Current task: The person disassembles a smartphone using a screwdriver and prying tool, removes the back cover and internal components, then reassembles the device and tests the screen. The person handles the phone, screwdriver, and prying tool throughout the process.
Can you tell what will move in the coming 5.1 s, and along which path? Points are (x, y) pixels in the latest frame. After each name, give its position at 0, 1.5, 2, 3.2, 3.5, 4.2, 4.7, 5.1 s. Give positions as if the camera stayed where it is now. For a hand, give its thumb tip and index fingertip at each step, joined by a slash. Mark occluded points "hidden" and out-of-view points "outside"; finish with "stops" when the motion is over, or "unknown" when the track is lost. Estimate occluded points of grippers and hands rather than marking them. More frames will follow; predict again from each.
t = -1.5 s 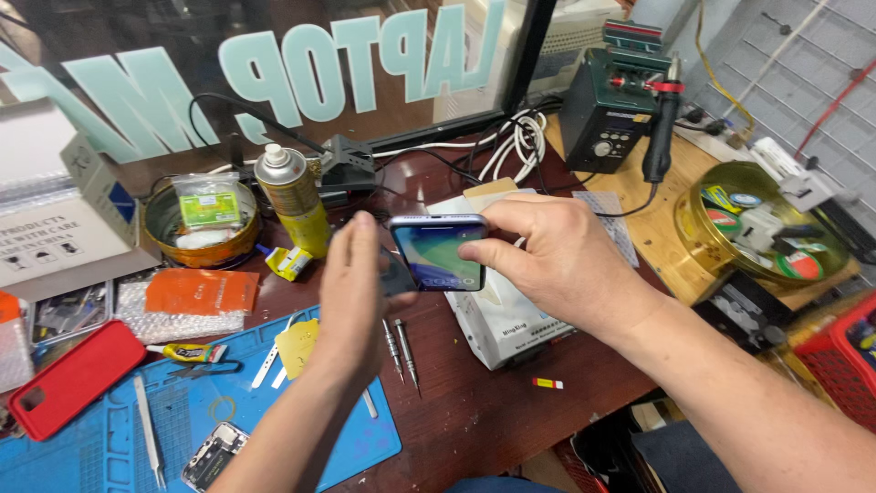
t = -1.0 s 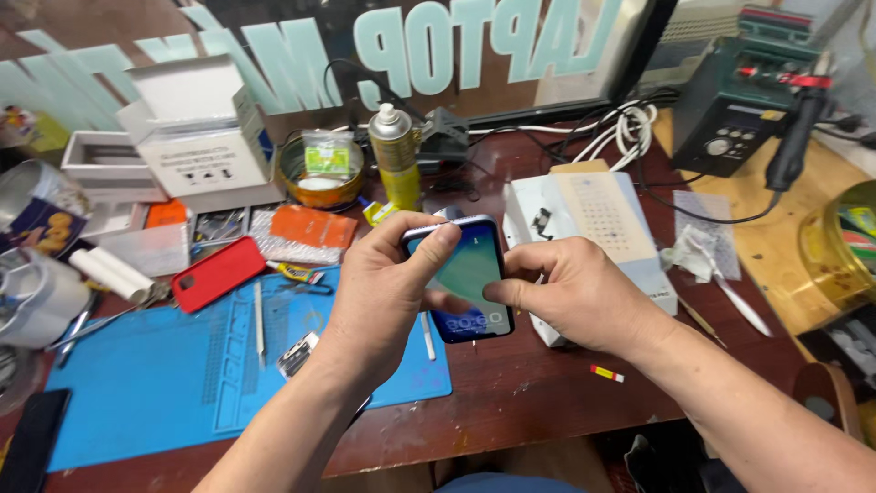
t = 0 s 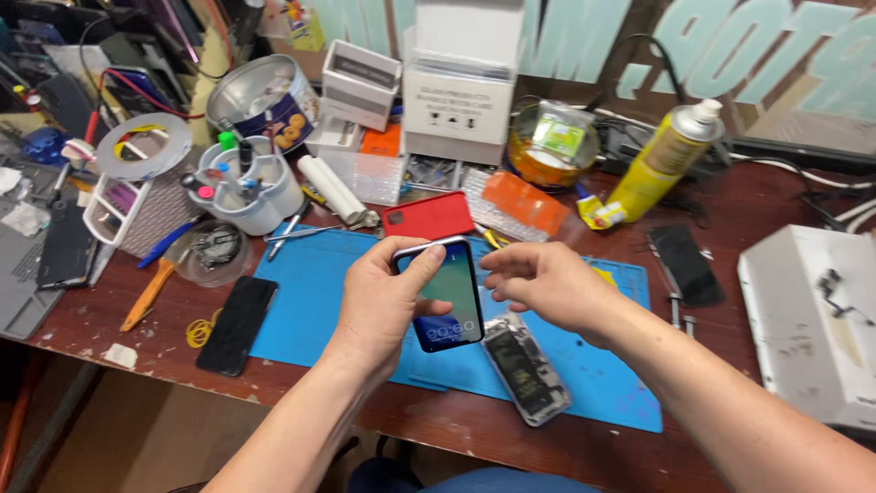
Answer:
smartphone with lit blue-green screen: (442, 294) (299, 240) (300, 241) (298, 245) (293, 247) (341, 215) (601, 262) (766, 314)
left hand: (440, 249)/(442, 249) (295, 209)/(302, 211) (296, 211)/(303, 214) (291, 214)/(299, 215) (288, 216)/(295, 216) (338, 181)/(345, 180) (613, 211)/(613, 214) (781, 260)/(767, 259)
right hand: (496, 286)/(482, 269) (378, 217)/(378, 208) (375, 228)/(378, 229) (381, 227)/(383, 228) (378, 235)/(383, 240) (414, 180)/(415, 180) (763, 274)/(761, 278) outside

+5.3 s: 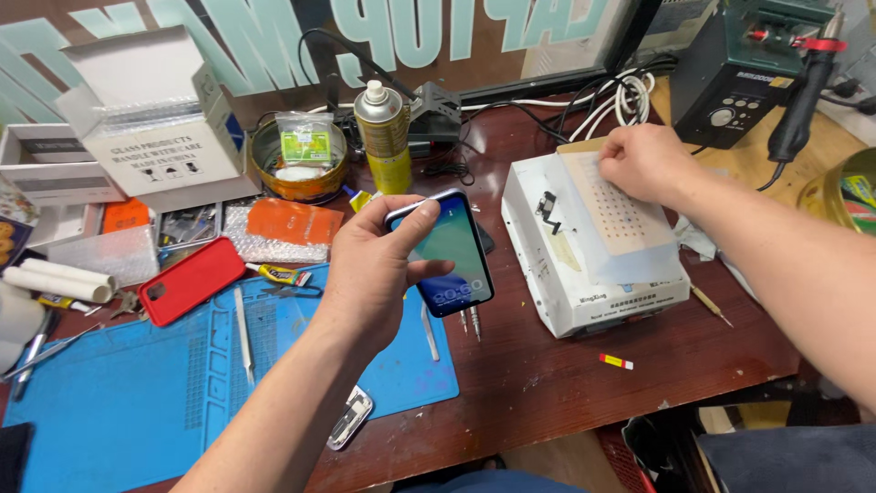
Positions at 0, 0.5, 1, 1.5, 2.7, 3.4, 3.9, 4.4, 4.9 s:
smartphone with lit blue-green screen: (443, 253) (501, 191) (641, 166) (701, 187) (675, 192) (670, 193) (670, 195) (685, 197) (673, 193)
left hand: (432, 207)/(435, 209) (495, 142)/(494, 146) (652, 124)/(636, 126) (724, 151)/(700, 150) (694, 156)/(678, 155) (687, 155)/(673, 154) (688, 155)/(670, 156) (691, 152)/(681, 161) (674, 137)/(669, 150)
right hand: (608, 165)/(609, 161) (603, 169)/(590, 166) (691, 83)/(674, 58) (746, 105)/(731, 52) (725, 137)/(731, 94) (714, 140)/(692, 124) (719, 150)/(693, 135) (607, 177)/(591, 167) (595, 181)/(591, 174)

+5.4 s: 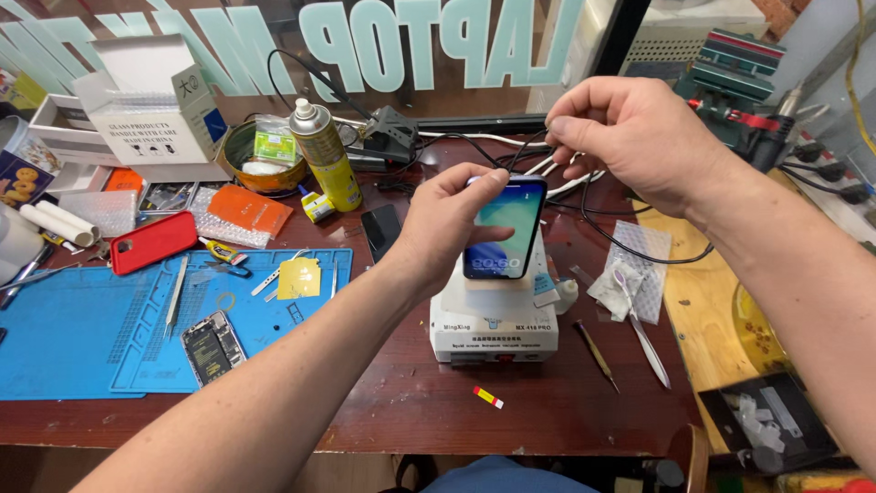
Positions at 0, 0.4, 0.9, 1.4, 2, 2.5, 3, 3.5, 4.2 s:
gray precision screwdriver with wide cap: (357, 290) (357, 290) (357, 290) (357, 290) (357, 290) (357, 290) (357, 290) (361, 299) (434, 167)
left hand: (503, 176)/(511, 189) (499, 181)/(511, 191) (510, 195)/(520, 204) (507, 189)/(518, 201) (505, 182)/(516, 192) (498, 180)/(510, 187) (464, 174)/(494, 187) (355, 297)/(346, 301) (436, 193)/(434, 189)
right hand: (561, 130)/(553, 132) (533, 164)/(529, 162) (523, 187)/(521, 183) (527, 185)/(525, 182) (528, 189)/(518, 177) stops

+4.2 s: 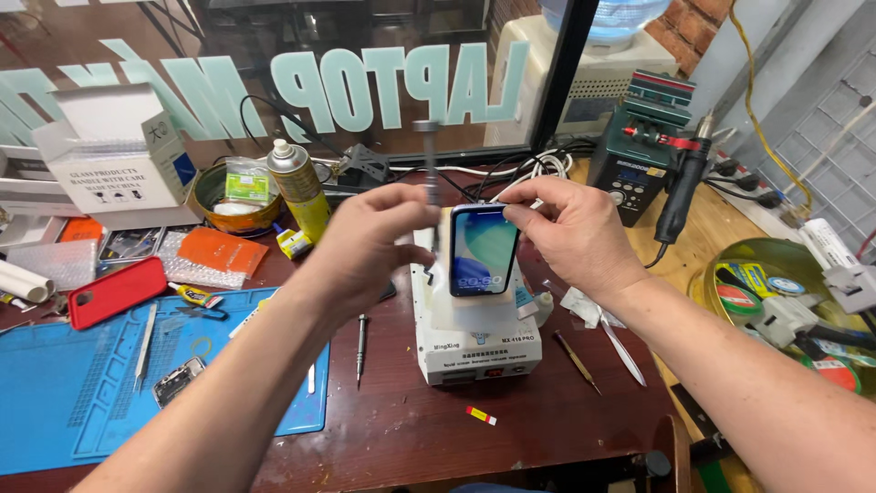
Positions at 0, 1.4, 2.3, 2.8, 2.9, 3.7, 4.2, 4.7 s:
gray precision screwdriver with wide cap: (431, 192) (556, 148) (542, 143) (545, 143) (540, 143) (494, 134) (501, 135) (505, 135)
left hand: (429, 215)/(426, 213) (485, 212)/(490, 201) (488, 213)/(496, 206) (487, 213)/(495, 206) (488, 213)/(496, 206) (485, 211)/(491, 206) stops
right hand: (507, 211)/(502, 198) (571, 128)/(587, 104) (543, 136)/(591, 74) (542, 136)/(583, 73) (542, 137)/(584, 71) (484, 145)/(489, 52) (489, 136)/(501, 56) (494, 138)/(504, 57)

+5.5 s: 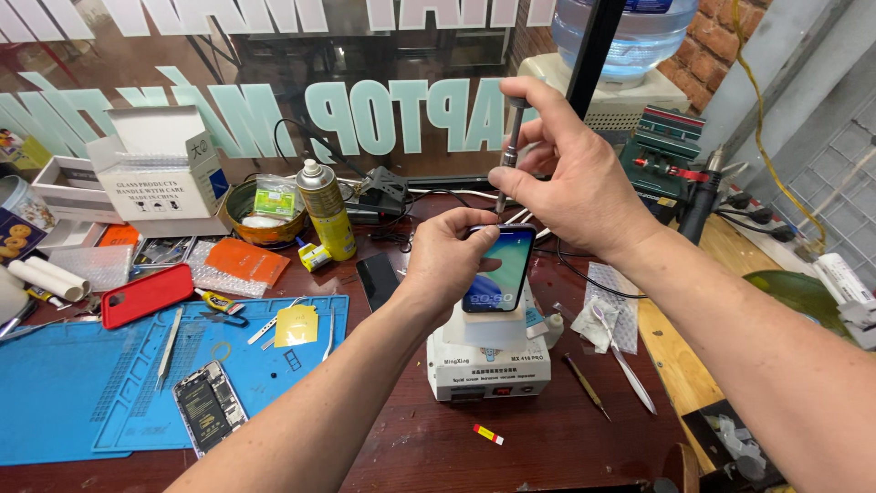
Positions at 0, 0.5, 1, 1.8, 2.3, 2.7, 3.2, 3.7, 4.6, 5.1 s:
gray precision screwdriver with wide cap: (509, 156) (508, 159) (507, 159) (571, 172) (570, 172) (567, 169) (526, 156) stops
left hand: (499, 229)/(503, 224) (502, 231)/(506, 226) (504, 232)/(506, 226) (517, 237)/(519, 229) stops
right hand: (505, 174)/(505, 87) (497, 172)/(490, 90) (496, 179)/(495, 93) (553, 170)/(616, 114) (555, 170)/(616, 116) (551, 172)/(611, 109) (510, 173)/(528, 86) (512, 173)/(525, 88) (508, 175)/(530, 87) (515, 171)/(534, 84)

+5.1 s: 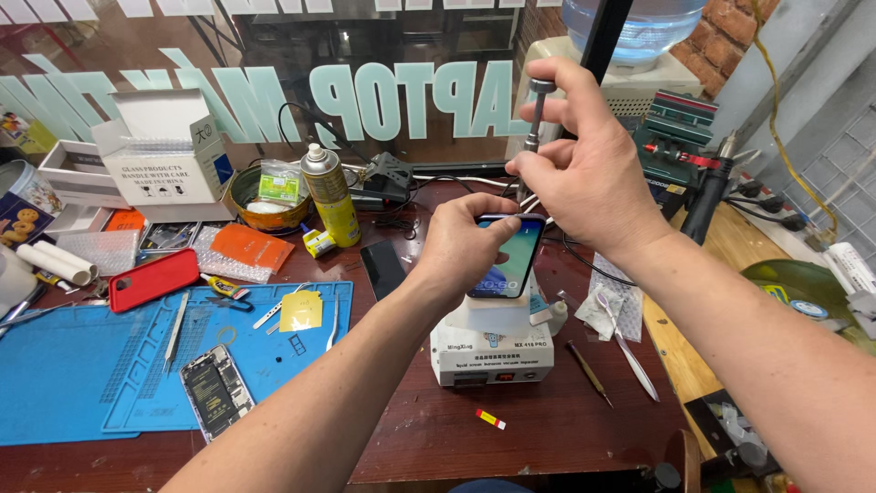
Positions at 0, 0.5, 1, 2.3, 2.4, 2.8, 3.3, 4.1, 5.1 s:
smartphone with lit blue-green screen: (505, 256) (498, 256) (502, 257) (497, 233) (510, 244) (505, 252) (508, 250) (509, 237) (438, 225)
gray precision screwdriver with wide cap: (531, 142) (521, 146) (525, 146) (603, 254) (609, 261) (586, 233) (578, 250) (579, 243) (508, 271)
left hand: (517, 221)/(515, 214) (513, 221)/(512, 212) (516, 225)/(516, 217) (432, 227)/(442, 228) (438, 251)/(443, 254) (450, 284)/(476, 287) (469, 267)/(506, 262) (470, 258)/(505, 258) (409, 249)/(436, 248)
right hand: (513, 157)/(533, 66) (512, 163)/(527, 71) (503, 164)/(520, 65) (577, 228)/(575, 247) (566, 235)/(570, 251) (546, 220)/(536, 197) (533, 234)/(541, 200) (537, 226)/(540, 198) (471, 262)/(473, 273)

